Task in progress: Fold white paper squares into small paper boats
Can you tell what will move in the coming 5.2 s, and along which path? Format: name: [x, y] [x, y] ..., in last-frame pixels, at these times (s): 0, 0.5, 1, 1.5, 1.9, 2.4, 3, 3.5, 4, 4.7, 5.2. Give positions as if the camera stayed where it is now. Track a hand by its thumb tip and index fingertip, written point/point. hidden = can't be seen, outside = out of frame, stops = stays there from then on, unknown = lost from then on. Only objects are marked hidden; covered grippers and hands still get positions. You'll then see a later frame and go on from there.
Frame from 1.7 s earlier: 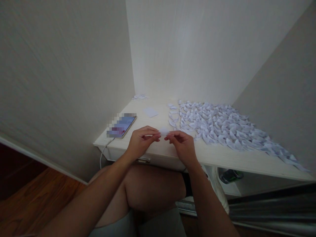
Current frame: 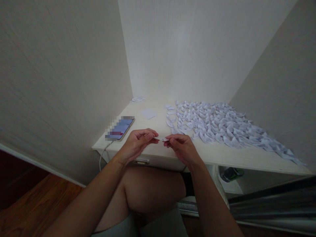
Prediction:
small white folding paper: [161, 139] [160, 139] [160, 138] [161, 138] [162, 134] [162, 138] [157, 146] [158, 142] [158, 141] [156, 143] [155, 149]
left hand: [153, 135]/[155, 137] [155, 139]/[157, 138] [156, 142]/[153, 141] [159, 148]/[159, 144] [159, 136]/[157, 135] [155, 136]/[154, 129] [154, 143]/[154, 135] [153, 146]/[155, 138] [154, 139]/[153, 138] [153, 141]/[155, 143] [153, 147]/[155, 150]
right hand: [170, 139]/[166, 138] [168, 134]/[168, 138] [166, 135]/[166, 139] [165, 133]/[167, 139] [169, 132]/[168, 137] [169, 139]/[166, 140] [159, 143]/[159, 143] [162, 137]/[163, 139] [162, 138]/[163, 140] [163, 141]/[158, 142] [159, 146]/[159, 149]

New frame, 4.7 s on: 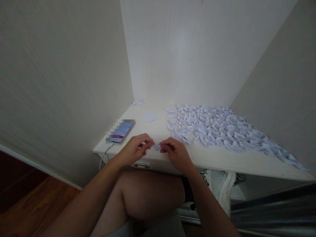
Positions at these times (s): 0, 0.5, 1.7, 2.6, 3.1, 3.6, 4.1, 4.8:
small white folding paper: [157, 147] [155, 152] [159, 148] [163, 150] [162, 145] [162, 144] stops
left hand: [153, 144]/[155, 146] [153, 150]/[155, 153] [157, 140]/[162, 145] [162, 149]/[161, 153] [166, 149]/[165, 146] [164, 145]/[164, 143] [163, 143]/[161, 142] [162, 143]/[158, 142]
right hand: [163, 144]/[159, 146] [160, 150]/[159, 152] [163, 148]/[161, 151] [165, 152]/[162, 151] [166, 145]/[164, 150] [163, 146]/[164, 149] [162, 144]/[162, 145] [159, 145]/[160, 146]

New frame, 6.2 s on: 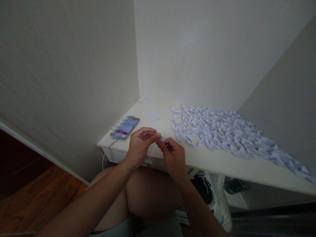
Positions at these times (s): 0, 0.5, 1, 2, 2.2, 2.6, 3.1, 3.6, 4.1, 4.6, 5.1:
small white folding paper: [162, 139] [163, 140] [164, 139] [166, 141] [165, 141] [165, 141] [164, 144] [163, 146] [164, 146] [164, 144] [164, 143]
left hand: [161, 136]/[155, 131] [161, 138]/[156, 134] [165, 139]/[163, 137] [169, 144]/[167, 148] [167, 141]/[166, 134] [166, 140]/[164, 138] [166, 143]/[164, 141] [166, 144]/[164, 143] [166, 144]/[165, 143] [166, 144]/[164, 141] [166, 143]/[160, 141]
right hand: [159, 140]/[158, 148] [162, 141]/[158, 144] [168, 139]/[166, 146] [169, 136]/[168, 142] [166, 138]/[166, 136] [167, 139]/[165, 135] [167, 142]/[165, 142] [165, 143]/[164, 143] [166, 143]/[165, 144] [165, 143]/[165, 143] [164, 143]/[167, 142]

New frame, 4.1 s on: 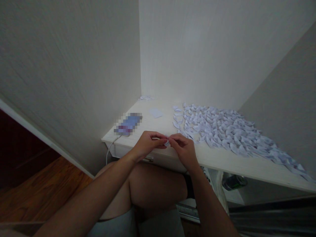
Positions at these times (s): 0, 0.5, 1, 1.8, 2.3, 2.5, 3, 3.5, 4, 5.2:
left hand: [170, 140]/[168, 139] [169, 140]/[167, 138] [169, 139]/[163, 137] [169, 140]/[167, 135] [169, 141]/[168, 136] [168, 140]/[168, 135] [166, 139]/[167, 139] [167, 141]/[169, 136] [167, 136]/[167, 132] [169, 141]/[166, 140]
right hand: [169, 139]/[167, 140] [168, 139]/[168, 139] [167, 139]/[169, 138] [167, 139]/[167, 138] [169, 137]/[168, 139] [170, 137]/[169, 139] [168, 139]/[167, 142] [169, 139]/[170, 142] [174, 139]/[171, 135] [168, 140]/[169, 143]

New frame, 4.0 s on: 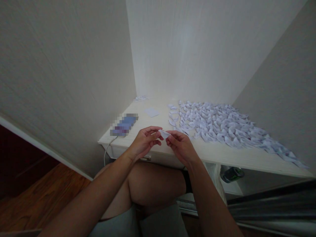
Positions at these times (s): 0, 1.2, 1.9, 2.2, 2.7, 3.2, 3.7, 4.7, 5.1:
small white folding paper: [164, 135] [162, 139] [164, 137] [163, 135] [164, 135] [162, 132] [164, 135] [168, 146] [164, 151]
left hand: [161, 133]/[161, 130] [163, 138]/[161, 138] [167, 136]/[162, 136] [164, 133]/[162, 134] [165, 136]/[164, 134] [162, 131]/[160, 129] [166, 135]/[164, 126] [168, 150]/[165, 142] [163, 155]/[160, 148]
right hand: [168, 136]/[166, 133] [162, 137]/[164, 140] [164, 137]/[163, 137] [164, 134]/[162, 135] [165, 134]/[165, 135] [164, 134]/[161, 131] [164, 137]/[162, 138] [175, 147]/[175, 149] [171, 153]/[171, 154]

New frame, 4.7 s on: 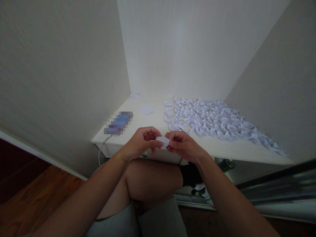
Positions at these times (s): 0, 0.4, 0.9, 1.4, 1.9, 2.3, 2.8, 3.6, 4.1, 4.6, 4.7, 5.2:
small white folding paper: [162, 142] [159, 147] [159, 146] [158, 148] [164, 141] [164, 141] [165, 137] [158, 137] [160, 137] [155, 137] [156, 138] [162, 138]
left hand: [163, 145]/[160, 138] [158, 151]/[155, 144] [162, 151]/[163, 143] [161, 154]/[162, 147] [164, 142]/[164, 134] [164, 146]/[166, 136] [162, 136]/[163, 130] [163, 137]/[163, 137] [165, 138]/[163, 133] [160, 135]/[160, 134] [160, 136]/[161, 134] [164, 137]/[161, 131]
right hand: [169, 142]/[170, 144] [166, 148]/[166, 149] [165, 146]/[169, 148] [165, 151]/[167, 150] [166, 145]/[167, 137] [166, 148]/[164, 141] [168, 139]/[169, 135] [164, 139]/[162, 137] [166, 135]/[163, 134] [163, 135]/[163, 142] [164, 136]/[163, 142] [170, 137]/[169, 143]

